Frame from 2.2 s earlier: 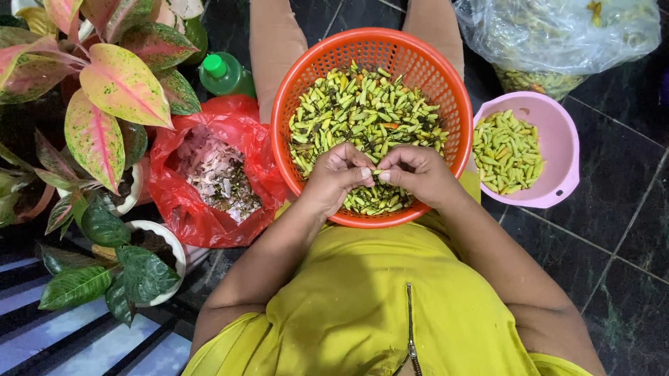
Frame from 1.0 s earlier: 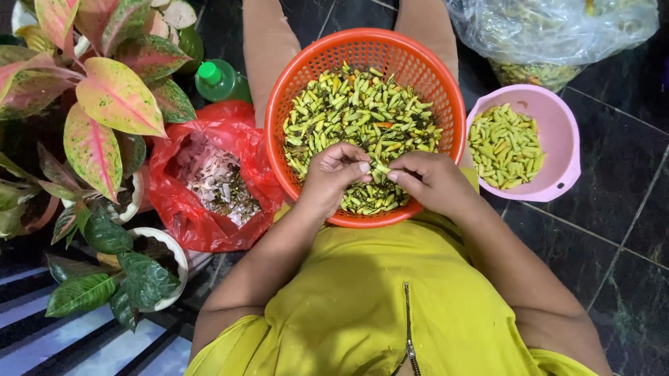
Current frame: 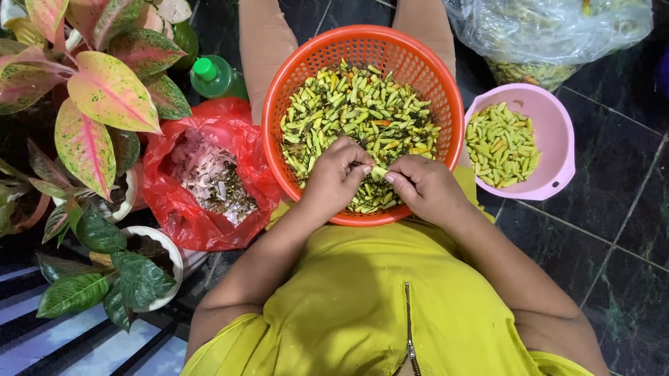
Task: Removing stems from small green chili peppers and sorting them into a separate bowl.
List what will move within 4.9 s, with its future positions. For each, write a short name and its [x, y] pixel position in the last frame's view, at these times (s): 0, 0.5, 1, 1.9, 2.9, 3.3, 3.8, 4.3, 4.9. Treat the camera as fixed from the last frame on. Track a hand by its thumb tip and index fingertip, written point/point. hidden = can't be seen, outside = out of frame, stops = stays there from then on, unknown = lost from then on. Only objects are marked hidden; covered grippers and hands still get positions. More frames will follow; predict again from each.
small green chili pepper: [378, 172] [379, 182] [549, 128] hidden hidden hidden hidden hidden hidden
yellow-green chili pepper: hidden hidden hidden hidden [340, 187] [345, 178] [516, 144] hidden hidden
left hand: [366, 166]/[369, 167] [365, 178]/[368, 177] [198, 174]/[198, 156] [298, 169]/[289, 149] [328, 171]/[329, 168] [327, 175]/[326, 170] [225, 171]/[226, 169] [234, 179]/[221, 163] [346, 163]/[352, 141]
right hand: [391, 175]/[389, 178] [390, 182]/[390, 192] [553, 140]/[556, 133] [394, 170]/[387, 127] [425, 161]/[423, 152] [371, 200]/[364, 163] [502, 146]/[513, 137] [389, 130]/[376, 123] [368, 167]/[368, 154]

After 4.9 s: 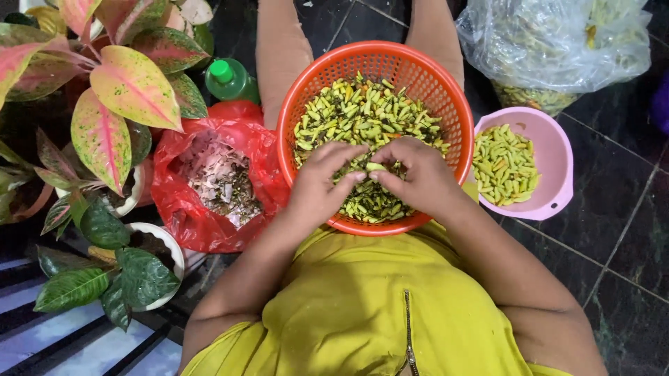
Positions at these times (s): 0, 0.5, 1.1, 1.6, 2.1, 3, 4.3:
small green chili pepper: [376, 167] [373, 166] [482, 137] hidden hidden hidden hidden
small green chili pepper: hidden hidden hidden hidden hidden [398, 155] [428, 171]
left hand: [358, 170]/[366, 149] [358, 164]/[365, 161] [285, 169]/[291, 160] [240, 180]/[229, 184] [247, 161]/[247, 159] [379, 157]/[379, 153] [413, 188]/[414, 179]
right hand: [378, 175]/[379, 163] [380, 168]/[376, 159] [490, 145]/[492, 128] [515, 166]/[511, 163] [375, 124]/[368, 115] [394, 169]/[393, 162] [421, 175]/[424, 162]

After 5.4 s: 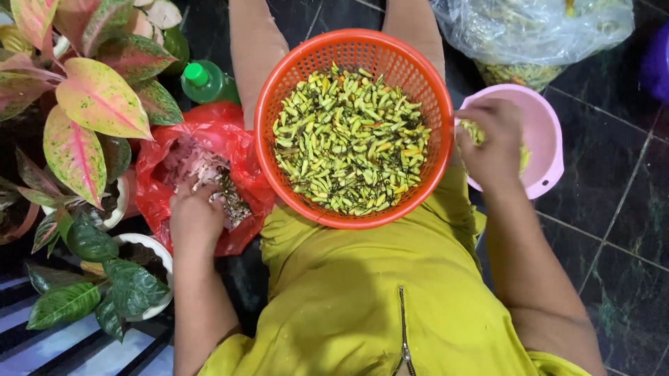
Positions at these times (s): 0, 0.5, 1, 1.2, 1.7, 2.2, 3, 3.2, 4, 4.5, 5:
small green chili pepper: hidden hidden [383, 133] [377, 144] [372, 156] [381, 144] [376, 150] [465, 117] hidden hidden hidden
left hand: [223, 202]/[218, 189] [233, 169]/[233, 162] [339, 154]/[346, 134] [371, 161]/[375, 145] [358, 152]/[365, 151] [361, 159]/[369, 155] [373, 170]/[379, 167] [307, 155]/[318, 146] [219, 174]/[208, 172] [327, 168]/[331, 133] [366, 170]/[369, 145]
right hand: [458, 128]/[457, 115] [371, 120]/[384, 107] [395, 131]/[397, 125] [389, 146]/[392, 136] [383, 157]/[394, 154] [392, 149]/[402, 145] [385, 145]/[392, 150] [473, 116]/[491, 113] [422, 122]/[413, 117] [372, 141]/[374, 137] [414, 147]/[413, 135]

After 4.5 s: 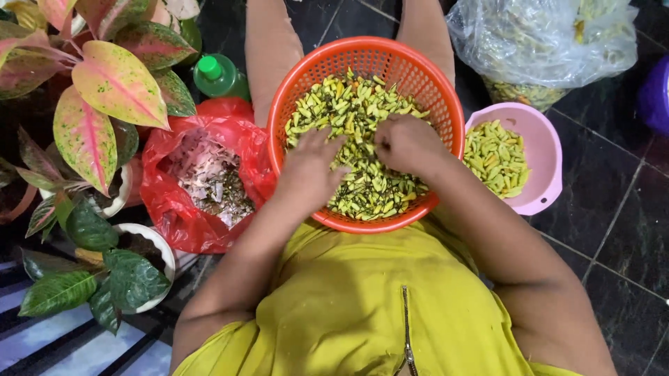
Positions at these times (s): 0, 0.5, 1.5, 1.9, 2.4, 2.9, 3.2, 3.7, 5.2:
small green chili pepper: hidden hidden hidden hidden hidden [383, 154] [379, 163] [418, 167] hidden
left hand: [339, 171]/[346, 137] [380, 175]/[384, 152] [229, 185]/[231, 164] [263, 159]/[270, 146] [340, 157]/[349, 148] [374, 163]/[366, 154] [373, 157]/[374, 154] [340, 185]/[344, 180] [355, 179]/[364, 174]
right hand: [382, 149]/[385, 144] [426, 157]/[425, 145] [530, 175]/[534, 151] [403, 126]/[405, 119] [401, 138]/[400, 127] [380, 160]/[382, 159] [377, 171]/[379, 167] [422, 167]/[415, 160] [448, 163]/[460, 149]

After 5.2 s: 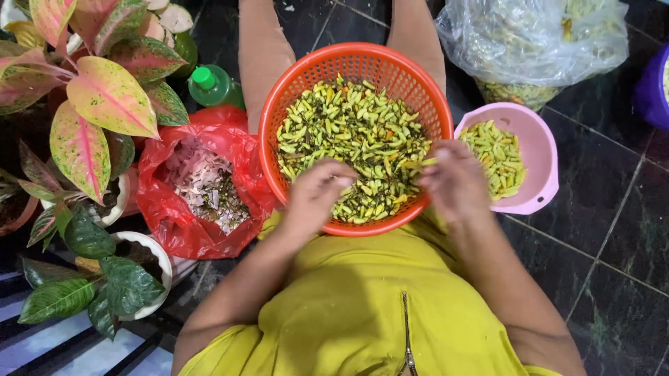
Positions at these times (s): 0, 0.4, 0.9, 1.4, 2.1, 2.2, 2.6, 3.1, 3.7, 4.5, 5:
yellow-green chili pepper: hidden hidden hidden hidden hidden hidden [376, 153] [382, 156] [373, 164] stops
left hand: [343, 178]/[351, 173] [192, 202]/[196, 175] [247, 138]/[244, 119] [305, 143]/[309, 128] [393, 154]/[392, 144] [384, 147]/[386, 144] [352, 158]/[358, 149] [358, 160]/[355, 160] [363, 169]/[364, 165] [360, 159]/[364, 161] [357, 151]/[357, 151]
right hand: [436, 158]/[447, 144] [537, 175]/[540, 173] unknown

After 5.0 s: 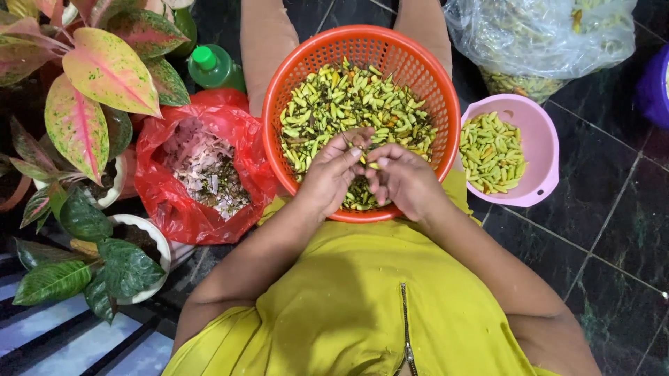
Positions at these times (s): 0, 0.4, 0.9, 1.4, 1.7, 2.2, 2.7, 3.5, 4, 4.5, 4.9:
yellow-orange chili pepper: hidden hidden [370, 162] [374, 176] [431, 159] hidden hidden hidden hidden hidden hidden
small green chili pepper: hidden hidden hidden hidden hidden hidden hidden [389, 179] [372, 176] [368, 196] [374, 187]
left hand: [359, 148]/[359, 149] [363, 152]/[362, 150] [358, 160]/[353, 162] [363, 174]/[350, 170] [320, 168]/[311, 160] [204, 181]/[200, 167] [331, 191]/[343, 190] [370, 182]/[368, 185] [370, 168]/[368, 160] [365, 185]/[363, 177] [362, 181]/[367, 183]
right hand: [382, 161]/[375, 154] [367, 168]/[366, 169] [381, 170]/[378, 169] [385, 174]/[386, 176] [442, 159]/[442, 152] [528, 176]/[532, 167] [454, 159]/[451, 148] [397, 171]/[392, 171] [376, 181]/[376, 179] [376, 196]/[377, 196] [382, 185]/[382, 195]

